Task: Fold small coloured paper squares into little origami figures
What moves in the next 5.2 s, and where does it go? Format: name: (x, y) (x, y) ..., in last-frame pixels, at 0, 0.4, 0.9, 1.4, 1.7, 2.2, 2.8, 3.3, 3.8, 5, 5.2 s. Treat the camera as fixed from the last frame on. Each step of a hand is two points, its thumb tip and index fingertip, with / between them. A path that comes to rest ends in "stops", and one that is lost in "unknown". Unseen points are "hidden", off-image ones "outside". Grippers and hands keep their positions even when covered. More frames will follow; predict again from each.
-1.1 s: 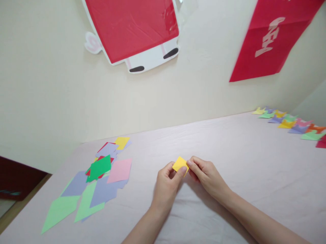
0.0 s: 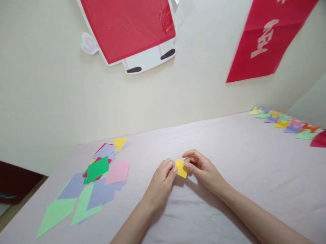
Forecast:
folded yellow paper: (181, 169) (186, 173) (187, 175) (182, 176) (184, 186) (182, 185) (185, 178) stops
left hand: (177, 167)/(177, 176) (176, 170)/(180, 169) (184, 173)/(187, 170) (177, 176)/(181, 176) (182, 183)/(188, 183) (173, 195)/(184, 189) (180, 194)/(187, 188) (180, 190)/(186, 186) (180, 191)/(187, 184) stops
right hand: (185, 164)/(184, 162) (189, 168)/(186, 172) (193, 173)/(186, 176) (187, 171)/(176, 173) (193, 180)/(185, 184) (188, 182)/(186, 189) (190, 178)/(192, 183) (189, 174)/(190, 179) (189, 174)/(190, 179) (193, 179)/(186, 174) (192, 178)/(186, 173)

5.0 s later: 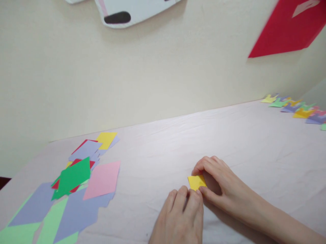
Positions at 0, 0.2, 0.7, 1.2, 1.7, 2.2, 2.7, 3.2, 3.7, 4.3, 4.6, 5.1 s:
folded yellow paper: (197, 183) (196, 182) (196, 184) (196, 184) (197, 183) (198, 185) (198, 183) (198, 186) (198, 183) (198, 191) (195, 192) (188, 187)
left hand: (193, 207)/(200, 191) (195, 207)/(200, 192) (195, 207)/(200, 194) (194, 207)/(200, 194) (188, 208)/(201, 192) (186, 208)/(198, 198) (186, 208)/(197, 198) (187, 208)/(197, 200) (182, 203)/(195, 180) (190, 199)/(200, 182) (193, 199)/(198, 184) (188, 201)/(189, 195)
right hand: (206, 186)/(198, 180) (204, 184)/(197, 179) (203, 179)/(202, 185) (204, 179)/(204, 187) (206, 183)/(203, 177) (210, 181)/(201, 176) (207, 186)/(201, 178) (216, 178)/(205, 173) (205, 179)/(192, 173) (201, 177)/(195, 178) (206, 194)/(197, 185) (201, 190)/(194, 192)

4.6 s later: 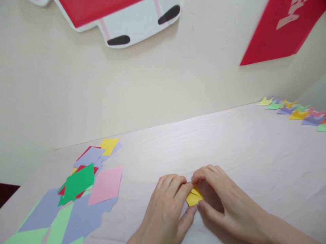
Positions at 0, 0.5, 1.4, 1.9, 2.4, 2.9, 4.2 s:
folded yellow paper: (194, 196) (188, 191) (187, 191) (186, 191) (186, 192) (185, 191) (187, 189)
left hand: (192, 203)/(196, 188) (188, 205)/(188, 199) (179, 191)/(182, 198) (179, 192)/(182, 197) (177, 193)/(183, 191) (178, 197)/(183, 193) (177, 196)/(185, 192)
right hand: (205, 197)/(195, 189) (200, 194)/(193, 196) (194, 187)/(195, 194) (193, 187)/(194, 192) (192, 185)/(194, 193) (192, 185)/(195, 193) (190, 192)/(193, 193)

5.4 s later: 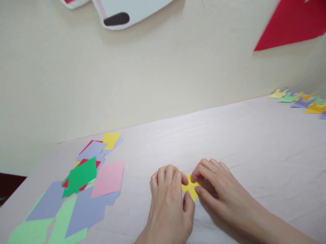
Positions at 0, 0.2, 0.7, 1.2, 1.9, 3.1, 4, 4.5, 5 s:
folded yellow paper: (190, 188) (190, 188) (190, 189) (196, 181) (192, 184) (191, 182) (193, 181) (193, 182) (194, 184)
left hand: (180, 195)/(188, 188) (177, 199)/(187, 189) (185, 192)/(189, 187) (181, 191)/(194, 180) (190, 209)/(195, 200) (193, 207)/(197, 195) (190, 204)/(197, 192) (189, 207)/(197, 195) (184, 208)/(194, 180)
right hand: (202, 185)/(196, 186) (204, 184)/(196, 186) (203, 187)/(194, 182) (203, 181)/(200, 190) (197, 182)/(200, 188) (197, 178)/(199, 184) (202, 183)/(194, 178) (209, 176)/(194, 177) (201, 185)/(193, 179)

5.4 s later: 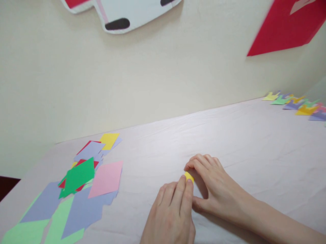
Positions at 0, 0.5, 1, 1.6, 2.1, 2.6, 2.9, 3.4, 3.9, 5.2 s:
folded yellow paper: (189, 178) (189, 184) (189, 187) (186, 183) (186, 183) (186, 183) (186, 183) (188, 184) (188, 183) (185, 186)
left hand: (180, 206)/(191, 182) (185, 199)/(193, 186) (191, 199)/(191, 191) (181, 186)/(184, 192) (179, 184)/(183, 190) (179, 185)/(183, 189) (179, 185)/(184, 188) (179, 187)/(186, 186) (178, 188)/(186, 186) (179, 194)/(186, 184)
right hand: (191, 188)/(188, 178) (195, 177)/(191, 183) (202, 184)/(191, 186) (191, 179)/(193, 185) (193, 178)/(194, 185) (193, 178)/(194, 184) (193, 177)/(193, 182) (193, 183)/(190, 183) (201, 177)/(189, 182) (199, 185)/(191, 185)

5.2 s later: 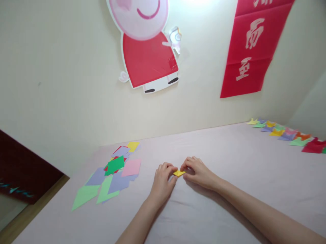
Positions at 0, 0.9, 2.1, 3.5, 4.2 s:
folded yellow paper: (179, 173) (179, 162) (180, 161) (181, 164) (180, 166)
left hand: (174, 177)/(179, 172) (177, 156)/(177, 161) (177, 161)/(178, 162) (176, 161)/(177, 162) (174, 167)/(182, 164)
right hand: (188, 174)/(182, 173) (178, 156)/(181, 160) (182, 156)/(184, 160) (185, 160)/(186, 165) (184, 163)/(184, 166)

